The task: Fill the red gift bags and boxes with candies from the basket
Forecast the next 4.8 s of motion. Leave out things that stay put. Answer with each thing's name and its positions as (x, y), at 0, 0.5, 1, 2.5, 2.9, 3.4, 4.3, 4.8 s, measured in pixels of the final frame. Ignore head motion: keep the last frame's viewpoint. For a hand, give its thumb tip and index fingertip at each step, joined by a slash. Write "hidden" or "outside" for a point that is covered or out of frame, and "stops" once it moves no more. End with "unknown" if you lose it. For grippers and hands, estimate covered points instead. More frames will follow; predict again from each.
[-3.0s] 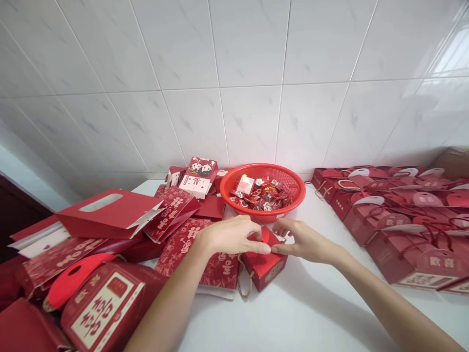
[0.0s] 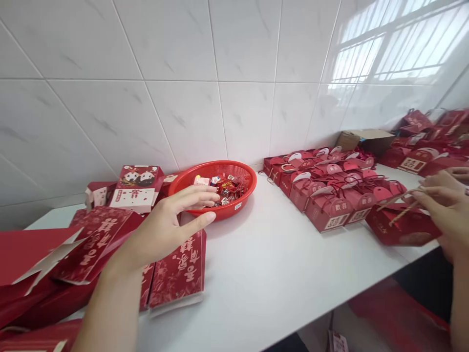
red floral gift bag: (180, 270) (180, 270) (180, 270) (175, 258) (178, 270) (173, 265) (234, 232) (227, 239)
left hand: (217, 214)/(221, 199) (215, 216)/(217, 204) (190, 206)/(194, 192) (190, 257)/(208, 234) (192, 246)/(201, 238) (198, 236)/(201, 229) (224, 226)/(215, 226) (224, 213)/(214, 218)

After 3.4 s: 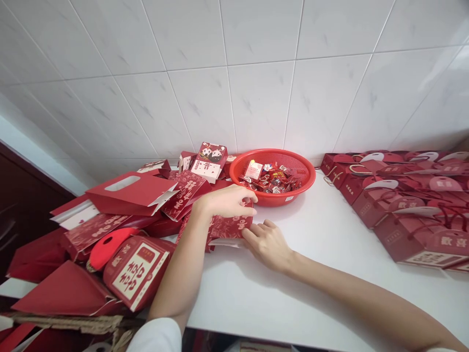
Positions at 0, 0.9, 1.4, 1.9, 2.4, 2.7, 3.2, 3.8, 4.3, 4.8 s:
red floral gift bag: (229, 229) (288, 220) (279, 224) (274, 231) (270, 230) stops
red snack packet with yellow lettering: hidden hidden hidden hidden hidden (276, 167) (275, 155) (292, 150) (295, 145) (295, 140)
small red wrapped candy: hidden hidden hidden hidden hidden hidden hidden hidden (284, 159) (276, 142)
left hand: (255, 213)/(256, 207) (282, 211)/(273, 209) (286, 199)/(273, 201) (272, 201)/(255, 207) (269, 173)/(267, 178) (271, 175)/(271, 177) (279, 164)/(275, 151) (286, 187)/(292, 166) (293, 167)/(290, 169) (285, 144)/(286, 151)
right hand: (246, 235)/(247, 239) (297, 195)/(291, 189) (287, 196)/(301, 212) (286, 172)/(288, 184) (277, 178)/(278, 171) (278, 173)/(274, 165) (276, 156)/(279, 152) (295, 153)/(297, 148) (299, 147)/(299, 144) (299, 144)/(303, 144)

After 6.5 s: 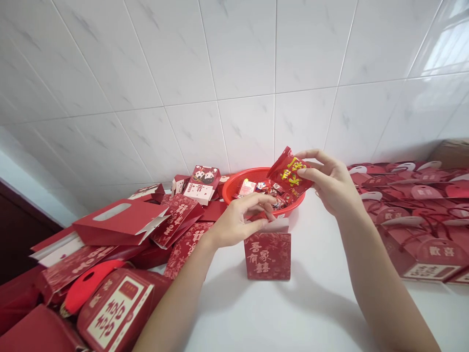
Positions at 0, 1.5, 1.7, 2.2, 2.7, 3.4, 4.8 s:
red floral gift bag: (267, 253) (273, 250) (273, 249) (257, 229) (257, 231) (265, 238) hidden
red snack packet with yellow lettering: (290, 174) (266, 213) (264, 221) hidden hidden hidden hidden
left hand: (269, 222)/(277, 207) (263, 231)/(259, 228) (261, 232)/(268, 219) (256, 212)/(264, 202) (246, 213)/(245, 214) (257, 209)/(246, 219) (247, 207)/(250, 204)
right hand: (296, 168)/(294, 160) (277, 211)/(274, 208) (273, 210)/(268, 206) (269, 222)/(256, 207) (261, 217)/(270, 219) (277, 222)/(282, 229) unknown

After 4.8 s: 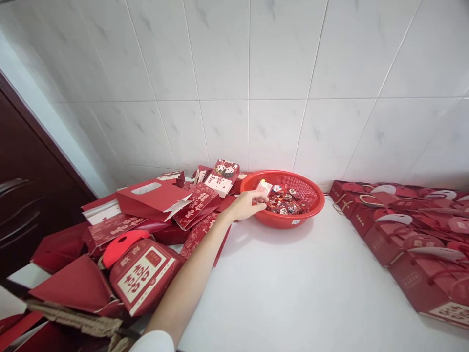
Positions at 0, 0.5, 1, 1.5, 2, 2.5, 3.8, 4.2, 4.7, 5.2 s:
red and white cartoon couple gift bag: (222, 177) (223, 176) (234, 169) (283, 191) (280, 239) (277, 253) (277, 258) stops
left hand: (266, 205)/(268, 203) (232, 189)/(230, 185) (234, 171)/(234, 167) (310, 213)/(317, 203) (281, 205)/(282, 203) (283, 227)/(270, 232) (281, 218)/(285, 196) (283, 212)/(282, 206) (282, 195)/(283, 189) (289, 183)/(287, 174)

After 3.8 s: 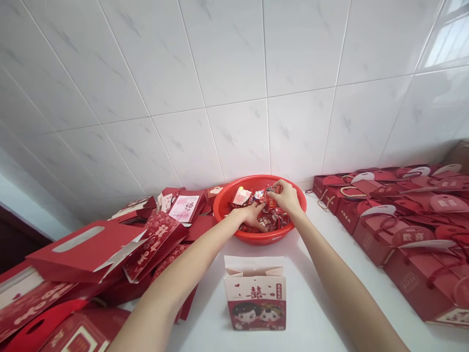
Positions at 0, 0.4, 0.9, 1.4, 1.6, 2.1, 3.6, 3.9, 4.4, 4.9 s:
red and white wrapped candy: hidden hidden (256, 196) (253, 187) (253, 185) hidden hidden hidden hidden hidden
left hand: (263, 233)/(266, 206) (264, 227)/(262, 220) (260, 207)/(260, 200) (263, 193)/(261, 182) (261, 193)/(257, 181) (251, 222)/(257, 216) (265, 202)/(256, 209) (265, 199)/(267, 198) (263, 224)/(260, 225) (250, 234)/(249, 231)

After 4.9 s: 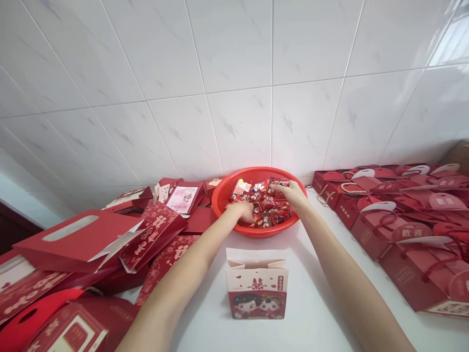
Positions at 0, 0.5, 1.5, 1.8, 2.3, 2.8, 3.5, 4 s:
left hand: (249, 227)/(249, 223) (260, 227)/(254, 224) (257, 198)/(263, 186) (256, 196)/(263, 185) (253, 200)/(265, 193) (272, 223)/(272, 227) (280, 207)/(268, 215) (267, 190)/(254, 204)
right hand: (268, 185)/(273, 185) (270, 184)/(273, 184) (273, 181)/(276, 181) (273, 182)/(275, 181) (275, 179)/(275, 180) (277, 179)/(277, 178) stops

